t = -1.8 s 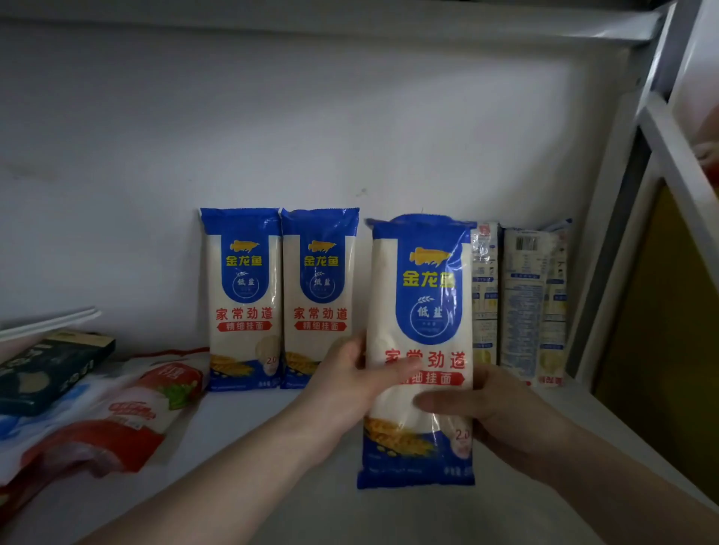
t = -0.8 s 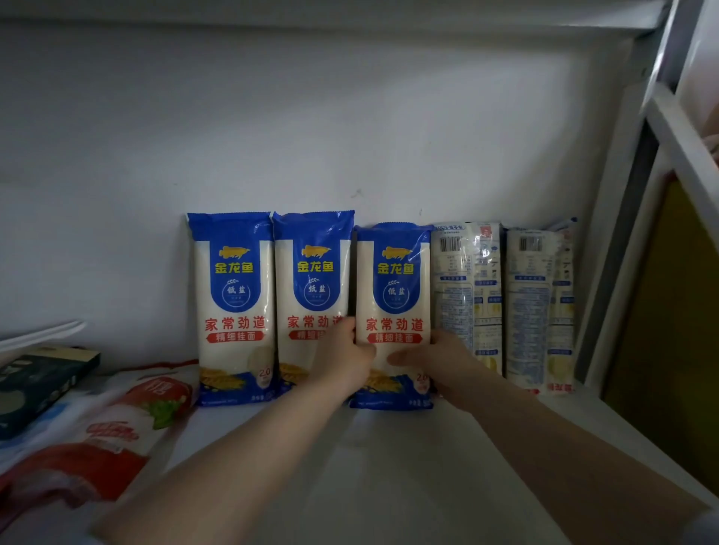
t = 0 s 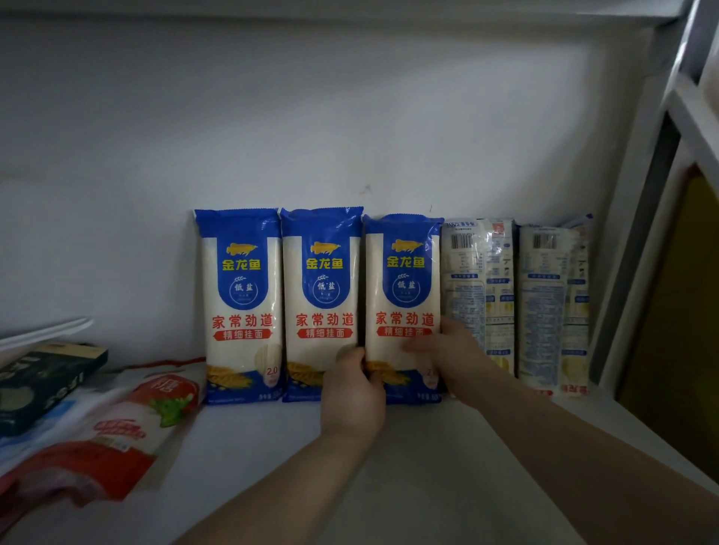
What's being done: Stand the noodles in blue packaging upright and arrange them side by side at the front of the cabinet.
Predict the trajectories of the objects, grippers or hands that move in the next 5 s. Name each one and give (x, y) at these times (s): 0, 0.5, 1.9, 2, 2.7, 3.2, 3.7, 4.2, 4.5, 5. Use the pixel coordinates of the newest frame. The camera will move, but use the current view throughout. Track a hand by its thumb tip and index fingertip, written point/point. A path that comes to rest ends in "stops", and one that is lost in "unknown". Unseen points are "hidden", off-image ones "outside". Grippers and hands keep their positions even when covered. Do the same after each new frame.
blue and white noodle packet: (403, 309) (411, 311) (424, 293) (425, 288) (415, 289) (407, 302) (401, 306) stops
left hand: (373, 364)/(377, 350) (390, 222)/(392, 225) (409, 423)/(411, 390) (404, 412)/(407, 384) (393, 403)/(398, 381) (373, 373)/(382, 379) (364, 365)/(369, 375) (365, 364)/(368, 370) (363, 362)/(367, 369) (358, 378)/(366, 375)
right hand: (400, 348)/(402, 329) (432, 214)/(422, 217) (457, 177)/(445, 193) (461, 170)/(449, 187) (409, 343)/(402, 320) (401, 341)/(403, 322) (395, 349)/(409, 336) (413, 362)/(410, 359) (424, 355)/(424, 363) (424, 367)/(423, 367)

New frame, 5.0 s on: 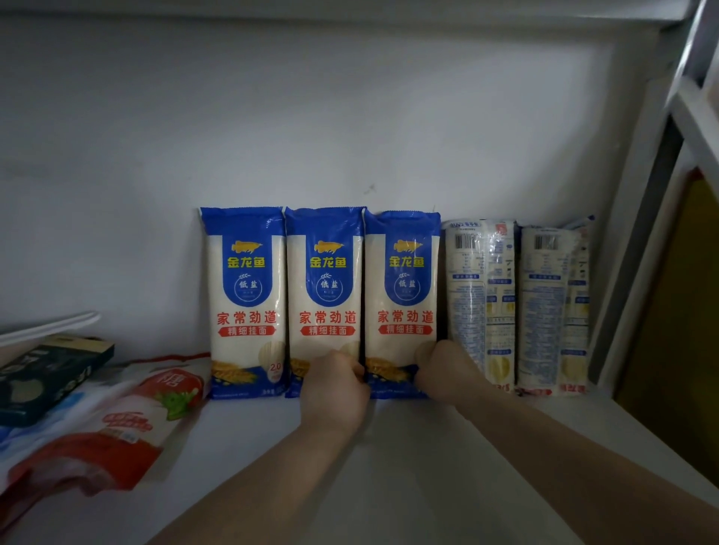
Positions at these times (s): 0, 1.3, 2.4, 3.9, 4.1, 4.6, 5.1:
blue and white noodle packet: (402, 303) (417, 302) stops
blue and white noodle packet: (481, 306) (481, 307) (577, 338) (466, 320) (472, 326) (518, 356) (563, 348)
left hand: (360, 374)/(367, 372) (474, 329)/(472, 337) (517, 367)/(486, 359) (452, 312)/(442, 298) (475, 310)/(458, 301) (516, 341)/(502, 322) (559, 391)/(534, 356)
right hand: (424, 365)/(423, 365) (493, 339)/(495, 344) (560, 323)/(548, 309) (580, 334)/(537, 328) (549, 370)/(515, 359) (518, 439)/(510, 403) (553, 441)/(544, 403)

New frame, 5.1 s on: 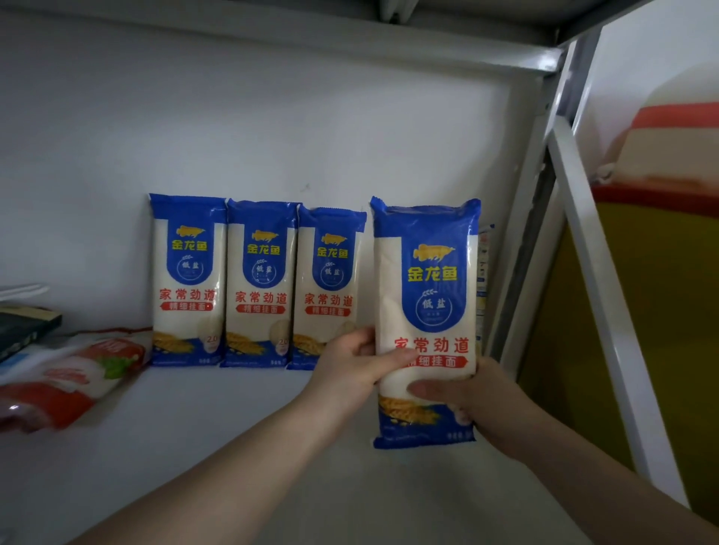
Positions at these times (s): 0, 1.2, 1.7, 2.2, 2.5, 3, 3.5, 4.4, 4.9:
blue and white noodle packet: (426, 324) (401, 302) (392, 290) (396, 293) (402, 293) (403, 292) (404, 294) (403, 299) (394, 297)
left hand: (417, 355)/(410, 331) (380, 329)/(383, 314) (374, 304)/(377, 299) (391, 245)/(391, 251) (394, 223)/(398, 227) (391, 212)/(396, 218) (387, 206)/(398, 216) (378, 357)/(380, 333) (373, 346)/(375, 334)
right hand: (410, 394)/(416, 369) (407, 350)/(397, 324) (398, 321)/(399, 303) (418, 252)/(415, 249) (428, 223)/(426, 223) (439, 220)/(432, 236) (448, 221)/(433, 239) (405, 365)/(400, 340) (401, 353)/(400, 336)

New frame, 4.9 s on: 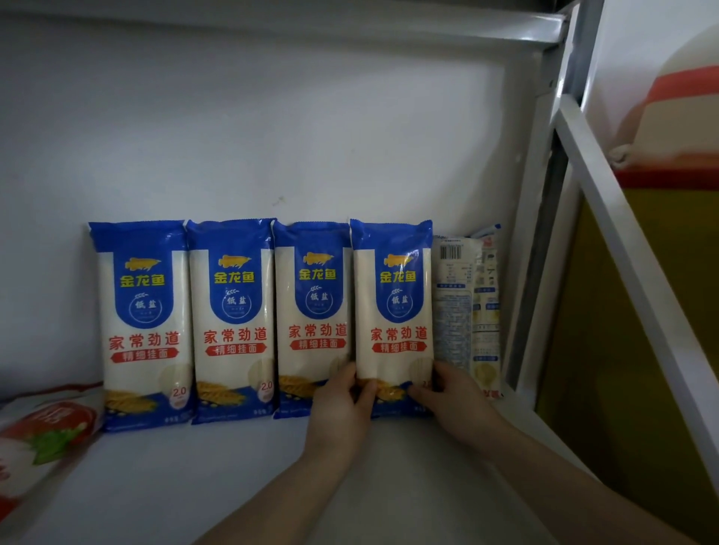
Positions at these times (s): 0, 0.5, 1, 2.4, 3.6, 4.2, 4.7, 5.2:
left hand: (375, 380)/(375, 364) (369, 385)/(364, 349) (368, 386)/(359, 348) (357, 403)/(359, 399) (340, 286)/(345, 232) (351, 347)/(350, 366) (368, 376)/(362, 395) (411, 380)/(402, 407)
right hand: (408, 385)/(404, 363) (407, 383)/(410, 361) (406, 374)/(408, 362) (416, 391)/(417, 377) (392, 254)/(407, 253) (396, 342)/(404, 335) (399, 371)/(404, 368) (470, 345)/(483, 329)

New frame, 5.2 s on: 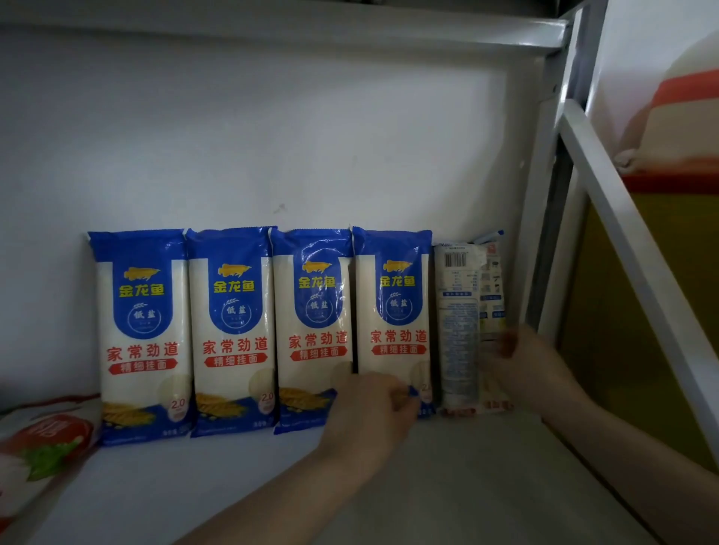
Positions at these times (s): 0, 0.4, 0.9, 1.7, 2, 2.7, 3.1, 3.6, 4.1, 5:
blue and white noodle packet: (472, 324) (473, 319) (498, 329) (557, 332) (541, 347) (423, 308) (407, 352) (451, 336) (483, 375) (488, 454)
left hand: (415, 392)/(407, 420) (473, 382)/(457, 362) (498, 412)/(504, 367) (475, 378)/(502, 411) (444, 374)/(430, 351) (344, 271)/(345, 261) (378, 239)/(381, 241) (465, 360)/(440, 318) (480, 417)/(467, 363) (436, 293)/(449, 281)
right hand: (476, 354)/(489, 338) (459, 352)/(490, 334) (462, 355)/(503, 330) (511, 348)/(514, 328) (516, 348)/(494, 307) (557, 343)/(496, 313) (408, 473)/(390, 415) (398, 447)/(403, 404) (526, 225)/(502, 237) (512, 304)/(482, 304)

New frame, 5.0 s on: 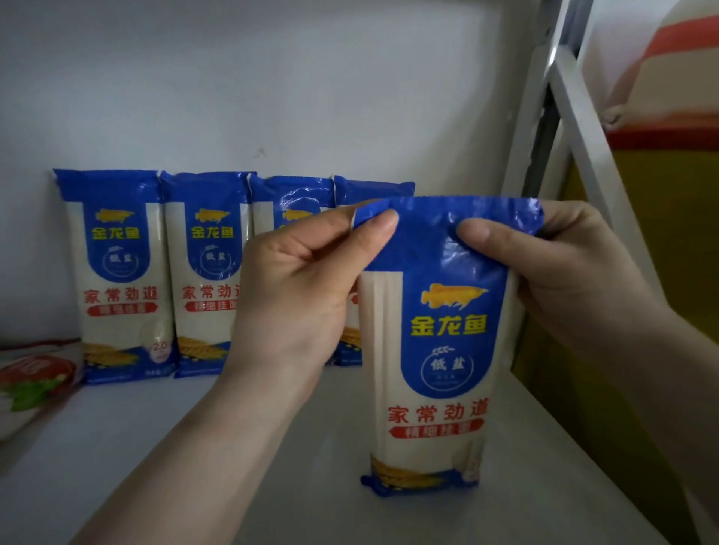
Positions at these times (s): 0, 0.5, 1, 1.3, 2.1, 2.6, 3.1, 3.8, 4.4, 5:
blue and white noodle packet: (436, 354) (424, 347) (426, 345) (422, 343) (456, 271) (450, 265) (445, 267) stops
left hand: (403, 219)/(418, 211) (406, 258)/(410, 233) (413, 344)/(411, 306) (422, 353)/(414, 317) (441, 344)/(433, 312) (439, 318)/(432, 302) (427, 322)/(425, 307) (431, 324)/(418, 309) stops
right hand: (475, 231)/(448, 233) (440, 278)/(438, 266) (425, 391)/(406, 346) (428, 434)/(408, 392) (457, 340)/(446, 314) (450, 316)/(448, 291) (462, 340)/(448, 313) (461, 329)/(452, 307) (458, 335)/(452, 313) (455, 326)/(451, 316)

